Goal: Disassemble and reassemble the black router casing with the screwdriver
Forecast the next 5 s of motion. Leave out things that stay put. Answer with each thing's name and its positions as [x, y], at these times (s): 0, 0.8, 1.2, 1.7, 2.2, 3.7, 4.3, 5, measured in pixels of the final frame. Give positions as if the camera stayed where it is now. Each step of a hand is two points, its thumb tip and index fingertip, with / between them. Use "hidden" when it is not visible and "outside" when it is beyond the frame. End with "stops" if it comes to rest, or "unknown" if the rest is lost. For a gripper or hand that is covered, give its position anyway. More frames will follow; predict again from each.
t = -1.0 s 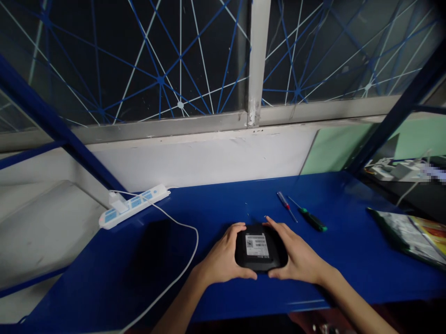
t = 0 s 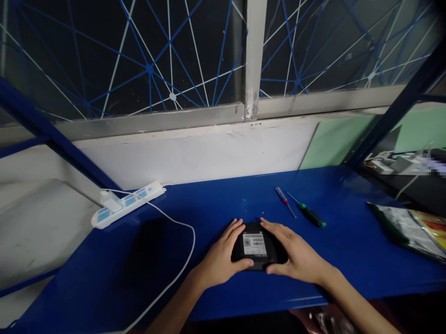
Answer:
small screwdriver with red and clear handle: [285, 201] [285, 201] [280, 194] [276, 187] [275, 190] [264, 206] [263, 198] [258, 197]
left hand: [248, 264]/[246, 225] [250, 263]/[248, 229] [254, 274]/[250, 232] [256, 282]/[250, 233] [256, 282]/[250, 234] [253, 272]/[245, 231] [254, 274]/[246, 231] [256, 275]/[247, 232]
right hand: [268, 274]/[260, 223] [266, 227]/[262, 207] [273, 191]/[276, 189] [273, 187]/[274, 179] [270, 188]/[270, 178] [265, 194]/[265, 184] [266, 192]/[271, 184] [258, 197]/[266, 192]

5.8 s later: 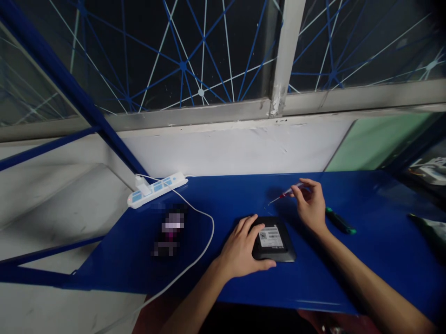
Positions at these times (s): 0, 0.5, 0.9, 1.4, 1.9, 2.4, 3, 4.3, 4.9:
small screwdriver with red and clear handle: [284, 195] [291, 197] [294, 209] [293, 218] [290, 222] [291, 222] [283, 203] [278, 220] [274, 225]
right hand: [293, 188]/[300, 181] [300, 184]/[305, 178] [302, 194]/[302, 188] [299, 197]/[296, 192] [294, 201]/[290, 196] [291, 203]/[287, 198] [295, 197]/[297, 193] [285, 206]/[282, 200] [280, 209]/[278, 203]

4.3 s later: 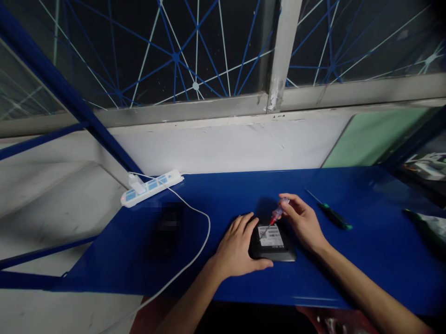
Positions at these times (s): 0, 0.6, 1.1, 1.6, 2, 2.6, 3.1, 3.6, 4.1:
small screwdriver with red and clear handle: [275, 218] [270, 223] [271, 222] [271, 222] [271, 223] [292, 208] [291, 205] stops
left hand: [271, 269]/[259, 220] [273, 269]/[260, 220] [272, 268]/[260, 220] [272, 268]/[260, 220] [260, 240]/[259, 219] [257, 239]/[260, 220] [264, 246]/[259, 220] [271, 269]/[261, 222] [270, 266]/[258, 219]
right hand: [282, 203]/[279, 197] [277, 206]/[275, 200] [277, 206]/[275, 200] [278, 207]/[276, 200] [277, 209]/[276, 201] [299, 194]/[303, 186] [296, 197]/[297, 187] stops

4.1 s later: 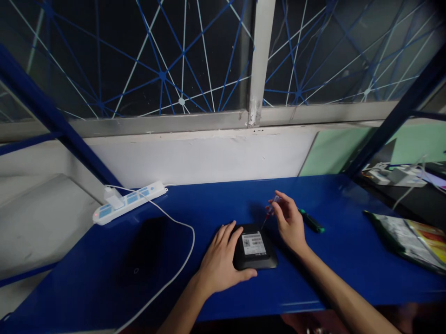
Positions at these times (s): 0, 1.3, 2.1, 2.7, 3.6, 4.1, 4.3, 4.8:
right hand: [274, 204]/[275, 193] [280, 203]/[277, 189] [275, 202]/[280, 190] [280, 202]/[282, 187] [281, 203]/[280, 187] stops

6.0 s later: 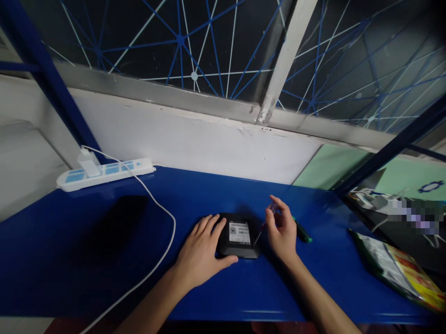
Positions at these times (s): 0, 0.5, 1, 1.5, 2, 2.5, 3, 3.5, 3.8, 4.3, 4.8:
small screwdriver with red and clear handle: [265, 225] [263, 226] [263, 225] [263, 226] [264, 224] [263, 225] [264, 227] [263, 225] [263, 225] [263, 225] [255, 220]
left hand: [235, 257]/[226, 220] [236, 259]/[226, 220] [235, 256]/[227, 220] [235, 258]/[226, 221] [234, 257]/[226, 221] [234, 257]/[226, 220] [234, 257]/[226, 220] [235, 256]/[227, 220] [234, 257]/[226, 220] [234, 257]/[227, 220] [232, 261]/[233, 228]
right hand: [267, 211]/[269, 198] [275, 209]/[269, 198] [278, 209]/[270, 195] [272, 210]/[266, 201] [276, 210]/[270, 195] [274, 209]/[267, 197] [270, 209]/[268, 201] [274, 207]/[269, 195] [271, 208]/[267, 200] [268, 207]/[266, 198] [263, 210]/[267, 195]

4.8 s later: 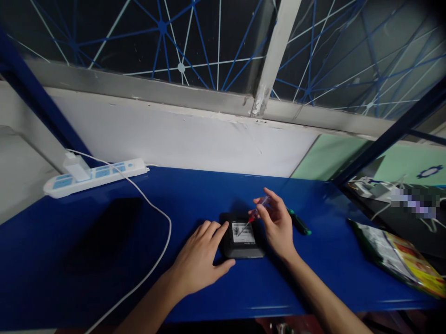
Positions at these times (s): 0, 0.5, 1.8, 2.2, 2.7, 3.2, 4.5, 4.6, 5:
small screwdriver with red and clear handle: [252, 217] [245, 221] [245, 221] [247, 222] [245, 222] [246, 221] [248, 222] [257, 214] [269, 207]
left hand: [230, 260]/[230, 226] [230, 257]/[232, 233] stops
right hand: [260, 206]/[264, 190] [254, 213]/[254, 197] [260, 211]/[256, 194] [254, 213]/[255, 198] [256, 212]/[254, 197] [261, 211]/[257, 192] [256, 210]/[257, 195] [264, 204]/[273, 189] [277, 195]/[284, 187]

